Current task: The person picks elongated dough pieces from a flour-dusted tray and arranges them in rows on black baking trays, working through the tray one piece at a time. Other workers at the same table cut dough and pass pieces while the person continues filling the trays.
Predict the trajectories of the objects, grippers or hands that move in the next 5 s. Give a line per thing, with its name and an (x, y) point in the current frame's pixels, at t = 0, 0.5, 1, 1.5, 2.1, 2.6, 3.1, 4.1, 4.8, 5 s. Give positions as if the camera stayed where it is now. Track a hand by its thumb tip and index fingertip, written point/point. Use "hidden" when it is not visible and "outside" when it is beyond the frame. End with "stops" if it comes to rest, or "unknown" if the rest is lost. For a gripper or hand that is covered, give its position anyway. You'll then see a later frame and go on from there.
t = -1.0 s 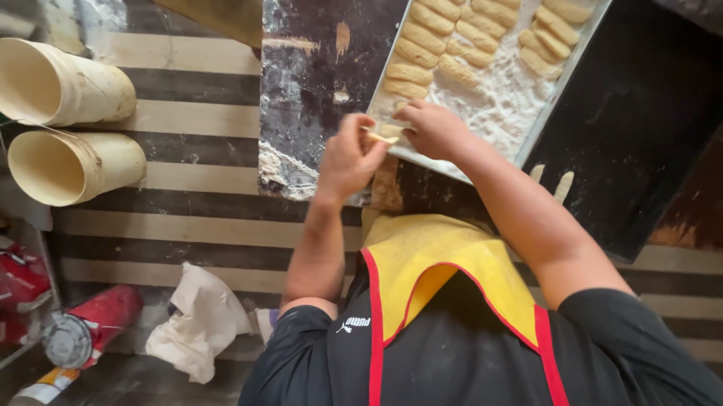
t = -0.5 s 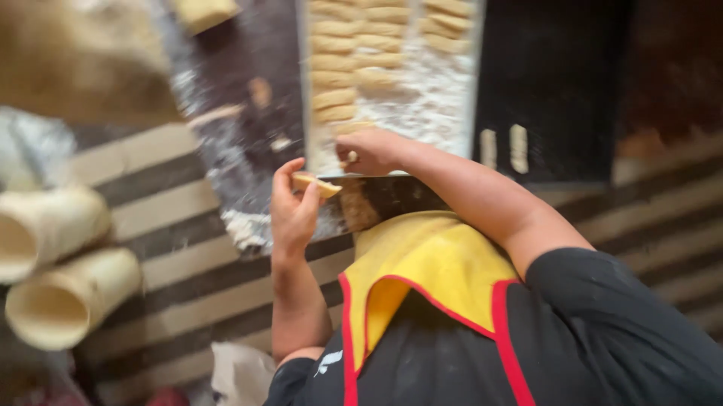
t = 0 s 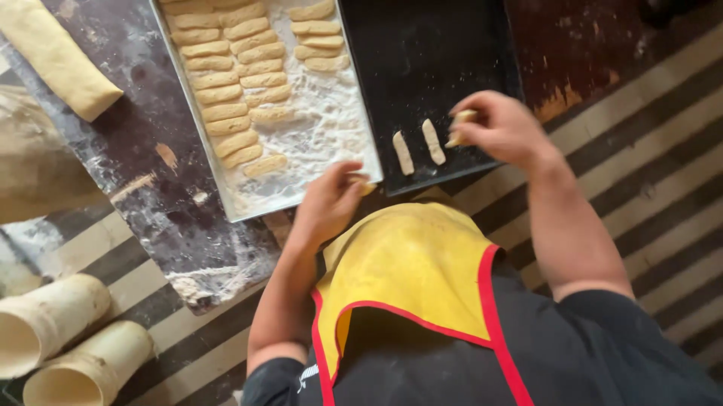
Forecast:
elongated dough piece: (361, 183) (454, 102) hidden hidden (461, 109) (454, 117) stops
elongated dough piece: (460, 127) (498, 96) stops
elongated dough piece: (265, 166) (265, 166) (265, 166) (265, 166) (265, 166) (265, 166) (262, 146) (263, 152) (379, 69) (379, 72)
elongated dough piece: (272, 115) (272, 115) (272, 115) (272, 115) (272, 115) (272, 115) (272, 115) (265, 102) (413, 57) (419, 56)
left hand: (359, 182)/(358, 165) (456, 109)/(447, 87) (472, 110)/(457, 70) (496, 97)/(486, 82) (455, 76)/(452, 48) (342, 129)/(335, 119) (261, 145)/(252, 159) (274, 153)/(261, 137) (368, 64)/(371, 51) (393, 62)/(379, 30)
right hand: (459, 126)/(454, 114) (554, 89)/(559, 76) (573, 69)/(581, 51) (571, 71)/(576, 53) (569, 68)/(575, 47) (450, 114)/(454, 84) (414, 93)/(415, 74) (277, 112)/(269, 89) (430, 74)/(426, 57) (429, 58)/(435, 34)

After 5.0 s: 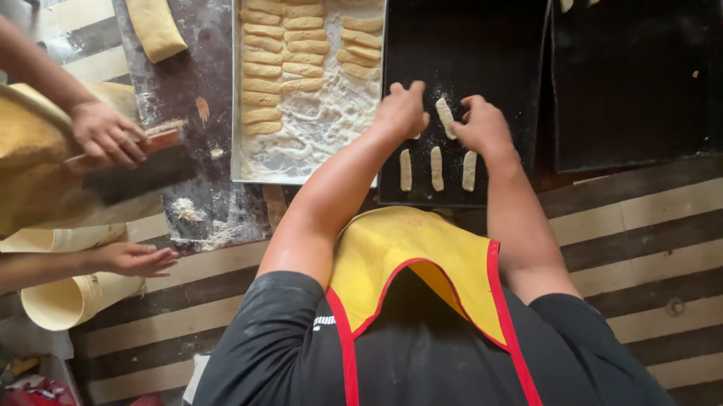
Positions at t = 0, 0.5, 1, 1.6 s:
left hand: (422, 116)/(416, 85) (419, 129)/(419, 99) (358, 114)/(353, 107) (297, 111)/(279, 108)
right hand: (456, 121)/(466, 101) (427, 124)/(439, 88) (434, 116)/(446, 90) (339, 88)/(326, 84)

